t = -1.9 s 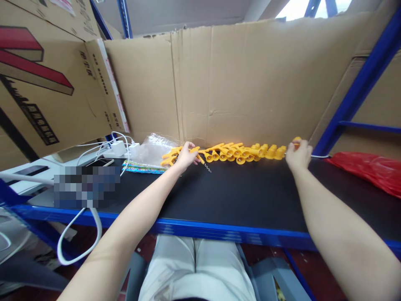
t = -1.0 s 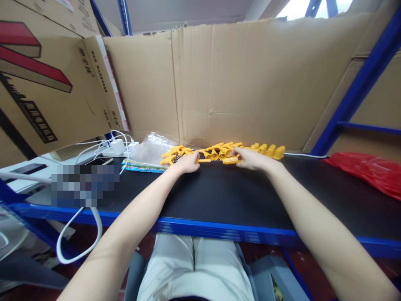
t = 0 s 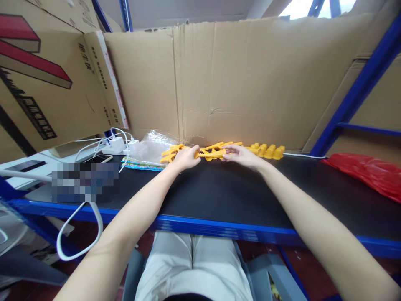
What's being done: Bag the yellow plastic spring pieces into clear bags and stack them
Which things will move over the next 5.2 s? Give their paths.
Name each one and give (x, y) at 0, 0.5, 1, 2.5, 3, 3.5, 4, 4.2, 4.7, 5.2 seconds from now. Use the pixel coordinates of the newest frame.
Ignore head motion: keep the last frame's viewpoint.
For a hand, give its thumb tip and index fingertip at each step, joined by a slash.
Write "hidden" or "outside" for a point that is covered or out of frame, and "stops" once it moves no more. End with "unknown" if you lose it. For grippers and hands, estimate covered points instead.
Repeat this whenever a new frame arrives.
right hand: (224, 155)/(221, 150) (223, 149)/(225, 158) (224, 149)/(223, 153) (223, 154)/(221, 147) (224, 149)/(220, 155) (223, 150)/(223, 157) (223, 153)/(221, 149) (224, 155)/(222, 150) (224, 151)/(223, 156) (224, 151)/(221, 153)

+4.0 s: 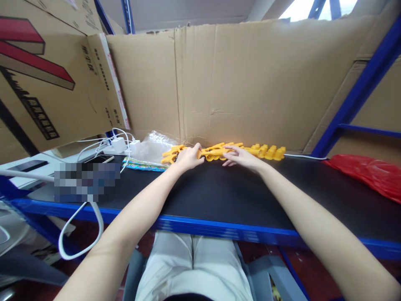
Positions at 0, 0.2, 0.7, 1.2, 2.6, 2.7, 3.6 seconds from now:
yellow T-handle with metal spiral: (204, 153) (203, 153) (203, 153) (204, 153) (204, 152) (204, 152) (213, 144)
left hand: (203, 159)/(201, 150) (203, 158)/(200, 150) (203, 158)/(201, 150) (203, 158)/(201, 151) (207, 160)/(205, 143) (208, 158)/(203, 139) (201, 156)/(200, 146)

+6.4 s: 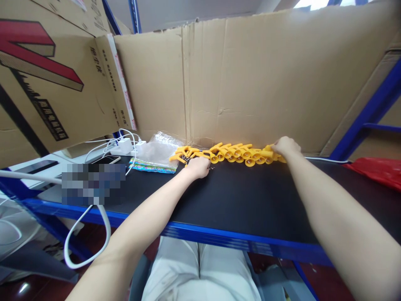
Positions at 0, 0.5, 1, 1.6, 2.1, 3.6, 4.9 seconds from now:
yellow plastic sleeve cap: hidden (258, 146) (241, 162) (236, 161) (236, 160) (229, 159) (226, 156)
yellow T-handle with metal spiral: (207, 166) (208, 167) (209, 168) (207, 167) (199, 170) (203, 155) (208, 157)
left hand: (208, 169)/(207, 170) (207, 169)/(207, 170) (207, 170)/(207, 170) (208, 169)/(207, 167) (194, 176)/(195, 173) (199, 160)/(196, 152) (206, 162)/(206, 156)

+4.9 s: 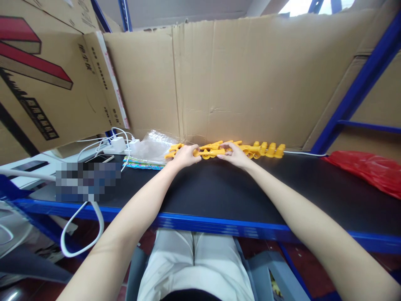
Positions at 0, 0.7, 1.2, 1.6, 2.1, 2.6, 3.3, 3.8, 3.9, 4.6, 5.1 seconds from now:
right hand: (219, 156)/(219, 147) (221, 152)/(223, 150) (222, 153)/(221, 149) (224, 146)/(224, 157) (223, 154)/(221, 149) (223, 151)/(223, 155) (223, 145)/(226, 159) (224, 145)/(227, 157) (225, 144)/(225, 159) (220, 148)/(217, 152) (220, 148)/(218, 152)

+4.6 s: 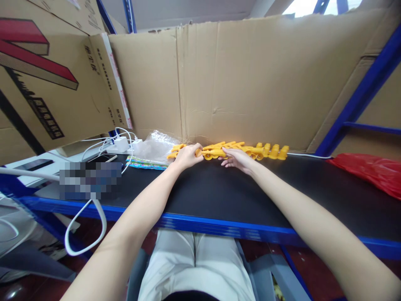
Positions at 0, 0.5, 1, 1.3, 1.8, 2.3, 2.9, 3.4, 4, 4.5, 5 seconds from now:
yellow plastic sleeve cap: (219, 152) (219, 152) (222, 148) (232, 138) (217, 144) hidden hidden hidden hidden hidden hidden
yellow T-handle with metal spiral: (203, 152) (203, 152) (206, 148) (218, 134) (209, 141) (209, 145) stops
yellow plastic sleeve cap: hidden hidden (283, 152) (283, 152) (283, 152) (283, 152) (283, 152) (283, 152) (283, 159) (277, 161) (256, 168)
left hand: (201, 156)/(202, 151) (202, 156)/(203, 150) (199, 152)/(200, 141) (195, 153)/(194, 154) (196, 152)/(195, 156) (197, 153)/(195, 156) (198, 154)/(196, 157) (198, 154)/(196, 158) (196, 154)/(195, 157) (193, 160)/(194, 161) (190, 159)/(193, 157)
right hand: (223, 149)/(220, 153) (223, 149)/(220, 153) (228, 143)/(227, 147) (229, 142)/(234, 136) (212, 148)/(212, 144) (208, 150)/(208, 145) (274, 137)/(273, 133) (279, 156)/(285, 149) (281, 154)/(286, 154) (274, 156)/(279, 156) (248, 168)/(258, 166)

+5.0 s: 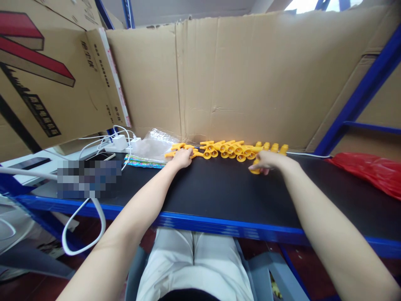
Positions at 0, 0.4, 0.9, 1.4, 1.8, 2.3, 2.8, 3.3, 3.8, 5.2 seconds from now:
yellow plastic sleeve cap: (256, 166) (235, 165) (235, 165) (235, 165) (235, 165) (235, 165) (235, 165) (234, 165) (233, 165) (229, 160)
yellow T-handle with metal spiral: (196, 153) (195, 151) (196, 150) (194, 150) (195, 152) (196, 152) (196, 154) (196, 155) (200, 157) (205, 163)
left hand: (189, 157)/(192, 156) (191, 149)/(193, 148) (192, 143)/(191, 141) (193, 145)/(194, 145) (198, 153)/(199, 153) (200, 155)/(200, 154) (201, 158)/(201, 153) (203, 155)/(195, 153) (207, 154)/(201, 159) (201, 165)/(201, 163)
right hand: (247, 167)/(257, 165) (231, 172)/(235, 168) (230, 171)/(235, 167) (230, 171)/(235, 167) (230, 171)/(235, 167) (230, 171)/(235, 167) (230, 171)/(235, 167) (230, 171)/(235, 167) (229, 171)/(234, 167) (229, 164)/(227, 159)

